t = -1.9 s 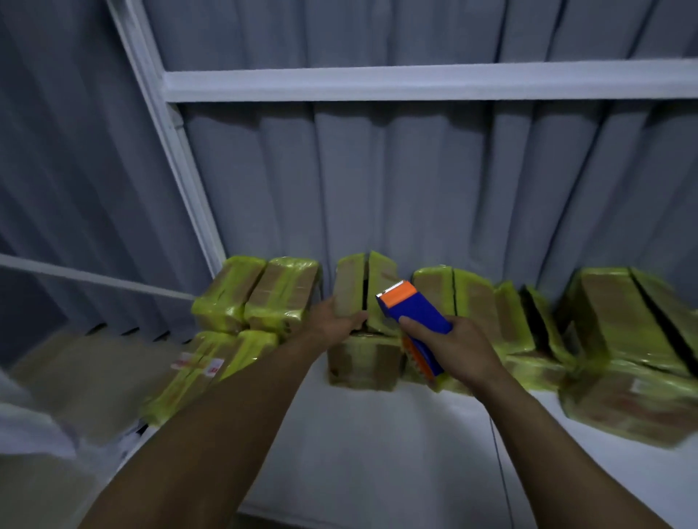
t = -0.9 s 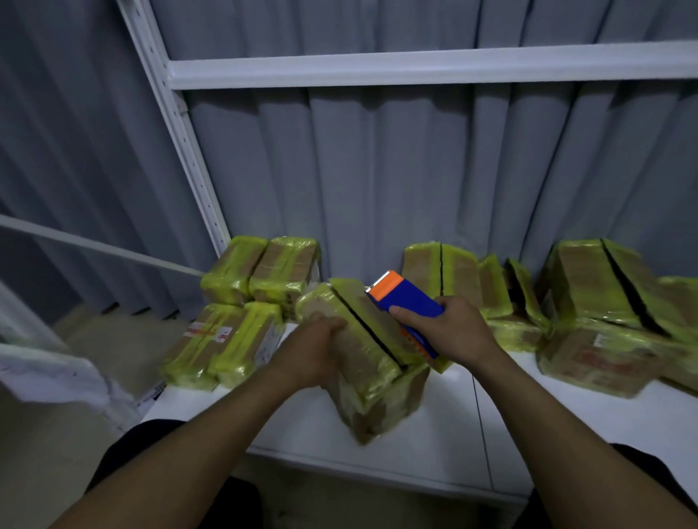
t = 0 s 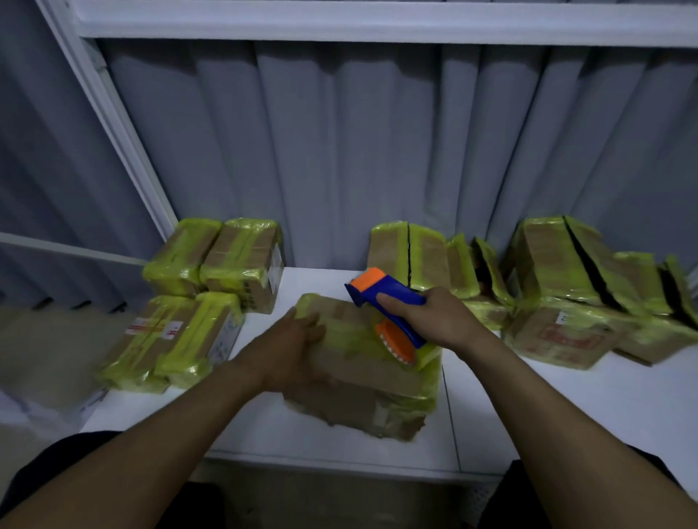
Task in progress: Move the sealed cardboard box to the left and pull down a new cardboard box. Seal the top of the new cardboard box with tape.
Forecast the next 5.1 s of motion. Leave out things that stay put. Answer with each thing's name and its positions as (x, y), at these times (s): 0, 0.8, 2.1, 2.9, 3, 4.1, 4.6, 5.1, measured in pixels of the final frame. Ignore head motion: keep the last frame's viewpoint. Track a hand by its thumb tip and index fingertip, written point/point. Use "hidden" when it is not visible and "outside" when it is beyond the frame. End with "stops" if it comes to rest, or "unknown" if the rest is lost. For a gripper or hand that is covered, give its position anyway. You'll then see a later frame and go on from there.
cardboard box with yellow tape: (363, 365) (396, 384) stops
blue and orange tape dispenser: (387, 303) (368, 317) (390, 323) (370, 321) (369, 322) (357, 342) (360, 339) (372, 332)
left hand: (338, 383)/(324, 323) (332, 364)/(334, 341) (346, 319)/(351, 321) (285, 316)/(290, 326) (272, 320)/(275, 329) (323, 368)/(309, 362) (317, 349)/(324, 351) (339, 373)/(343, 313)
right hand: (379, 293)/(406, 321) (357, 307)/(397, 324) (386, 319)/(409, 334) (365, 312)/(396, 326) (360, 316)/(394, 327) (342, 342)/(386, 339) (345, 326)/(390, 335) (385, 314)/(393, 319)

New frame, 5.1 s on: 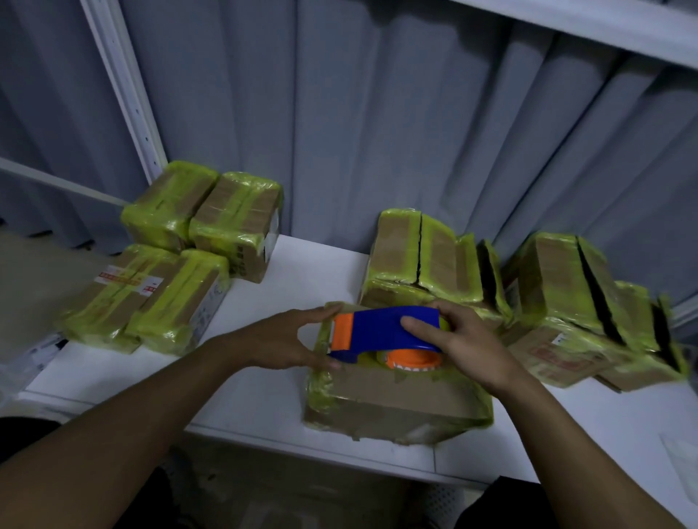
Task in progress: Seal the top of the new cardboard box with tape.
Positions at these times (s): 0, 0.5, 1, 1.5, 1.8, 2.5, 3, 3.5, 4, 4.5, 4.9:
cardboard box with yellow tape: (395, 382) (398, 383) (386, 380) (369, 377) (376, 378) (345, 368) (357, 371) (358, 373) (334, 364) (334, 362) (309, 354)
blue and orange tape dispenser: (385, 333) (401, 335) (387, 334) (376, 335) (399, 336) (361, 331) (380, 336) (389, 345) (362, 335) (405, 346) (377, 340)
left hand: (341, 369)/(351, 303) (341, 369)/(343, 302) (325, 358)/(337, 311) (331, 368)/(316, 321) (334, 367)/(316, 322) (298, 350)/(291, 305) (328, 359)/(314, 313) (322, 362)/(311, 324) (323, 360)/(313, 308) (320, 356)/(311, 309) (288, 344)/(289, 307)
right hand: (405, 318)/(408, 321) (419, 319)/(415, 327) (396, 313)/(413, 334) (384, 315)/(400, 342) (413, 316)/(425, 342) (366, 312)/(388, 337) (390, 317)/(412, 345) (395, 329)/(422, 359) (367, 317)/(391, 346) (412, 326)/(428, 352) (378, 321)/(407, 348)

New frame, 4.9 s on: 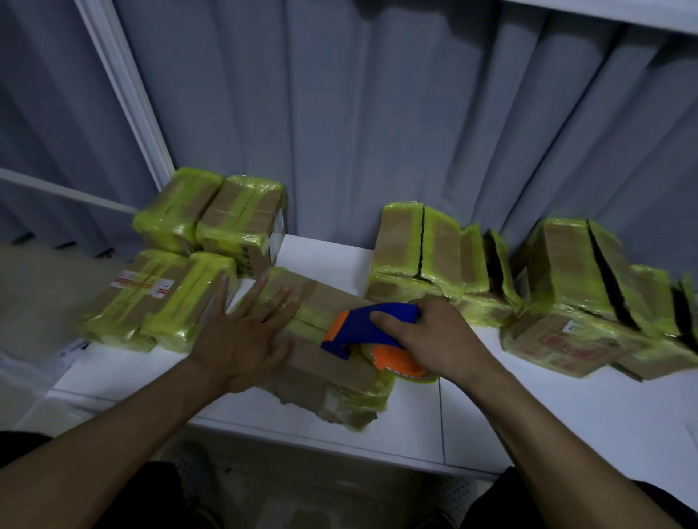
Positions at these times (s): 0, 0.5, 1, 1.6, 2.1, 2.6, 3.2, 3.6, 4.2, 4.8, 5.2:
cardboard box with yellow tape: (312, 348) (303, 344) (300, 345) (284, 337) (287, 338) (299, 336) (308, 336) stops
blue and orange tape dispenser: (374, 330) (374, 329) (390, 339) (375, 333) (394, 342) (433, 358) (431, 375) (458, 390) (438, 398) (423, 380) (433, 383)
left hand: (290, 338)/(291, 303) (314, 345)/(321, 311) (304, 347)/(317, 313) (299, 346)/(319, 316) (315, 351)/(335, 316) (332, 355)/(346, 327) (356, 362)/(376, 331) (356, 363)/(375, 332) (366, 357)/(378, 331) (371, 358)/(379, 331) (401, 371)/(379, 327)
right hand: (374, 312)/(405, 338) (379, 312)/(406, 341) (395, 318)/(416, 346) (382, 314)/(402, 344) (399, 321)/(410, 347) (439, 338)/(452, 366) (418, 359)/(444, 390) (444, 377)/(472, 405) (423, 382)/(450, 406) (401, 367)/(440, 386) (419, 377)/(462, 383)

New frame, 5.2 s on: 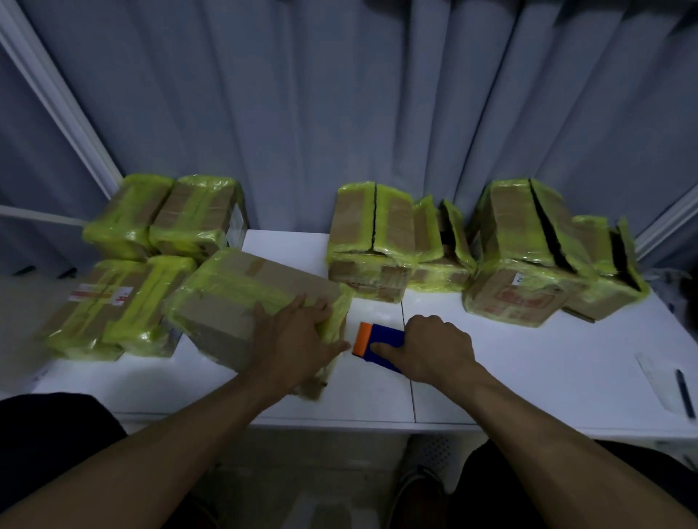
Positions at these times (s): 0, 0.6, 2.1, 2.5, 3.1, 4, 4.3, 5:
cardboard box with yellow tape: (260, 321) (283, 313) (282, 305) stops
blue and orange tape dispenser: (387, 346) (405, 357) (294, 401) (292, 398) (297, 400) (267, 366) (265, 356) (278, 349)
left hand: (354, 338)/(333, 302) (300, 361)/(297, 322) (231, 378)/(245, 374) (215, 364)/(236, 379) (236, 376)/(240, 372) (187, 351)/(190, 350) (204, 350)/(208, 349) (227, 350)/(237, 334)
right hand: (373, 342)/(414, 341) (394, 346)/(427, 379) (292, 407)/(308, 413) (291, 400)/(303, 405) (293, 404)/(321, 412) (247, 374)/(300, 363) (242, 366)/(297, 345) (249, 356)/(301, 336)

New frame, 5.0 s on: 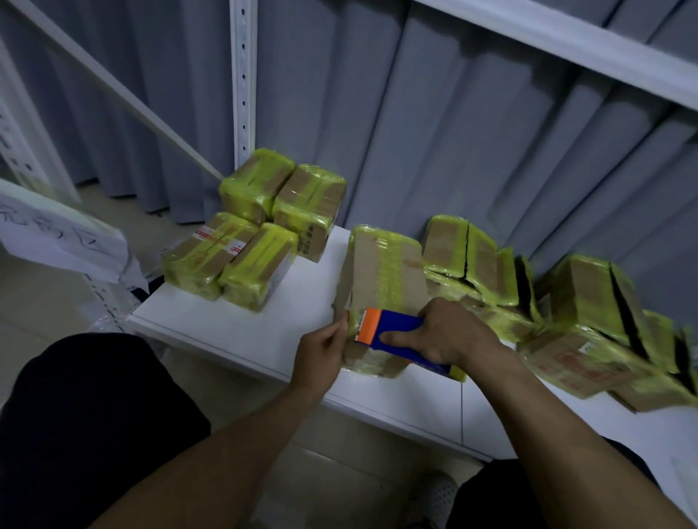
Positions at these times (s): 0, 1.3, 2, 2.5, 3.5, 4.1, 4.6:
cardboard box with yellow tape: (382, 299) (385, 299) (382, 303) (382, 307) (371, 307) stops
blue and orange tape dispenser: (400, 335) (434, 346) (422, 347) (439, 363) (440, 366) (439, 371) (436, 372)
left hand: (345, 322)/(353, 312) (358, 339)/(364, 311) (371, 336)/(372, 326) (357, 338)/(361, 330) (372, 345)/(372, 336) (384, 364)/(386, 341) (387, 351)/(386, 345)
right hand: (379, 332)/(418, 331) (422, 349)/(460, 353) (405, 345)/(441, 343) (427, 363)/(468, 372) (426, 367)/(468, 374) (425, 373)/(462, 376) (424, 373)/(459, 377)

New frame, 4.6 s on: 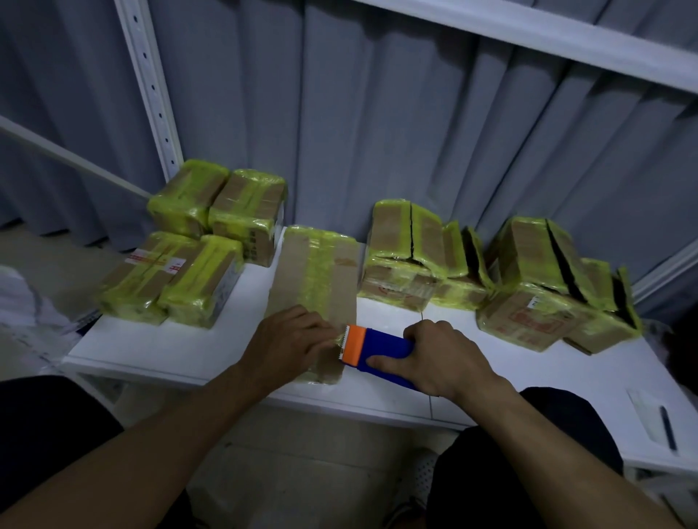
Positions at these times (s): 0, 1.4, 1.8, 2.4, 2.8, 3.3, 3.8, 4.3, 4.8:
cardboard box with yellow tape: (312, 302) (311, 305) (311, 304) (314, 299) (313, 293) (303, 294) (305, 326) (306, 316) (325, 299)
blue and orange tape dispenser: (381, 353) (421, 379) (406, 373) (373, 365) (368, 358) (387, 338) (394, 318) (413, 328) (393, 347)
left hand: (331, 343)/(333, 336) (321, 346)/(325, 343) (325, 346)/(332, 338) (328, 354)/(332, 336) (341, 350)/(336, 330) (322, 349)/(311, 304) (256, 325)/(278, 294) (370, 359)/(339, 305) (320, 350)/(318, 302)
right hand: (367, 357)/(405, 354) (411, 387)/(447, 387) (392, 379)/(424, 376) (362, 368)/(387, 363) (359, 361)/(384, 354) (376, 339)/(409, 348) (390, 315)/(409, 339) (410, 325)/(430, 356) (392, 338)/(396, 361)

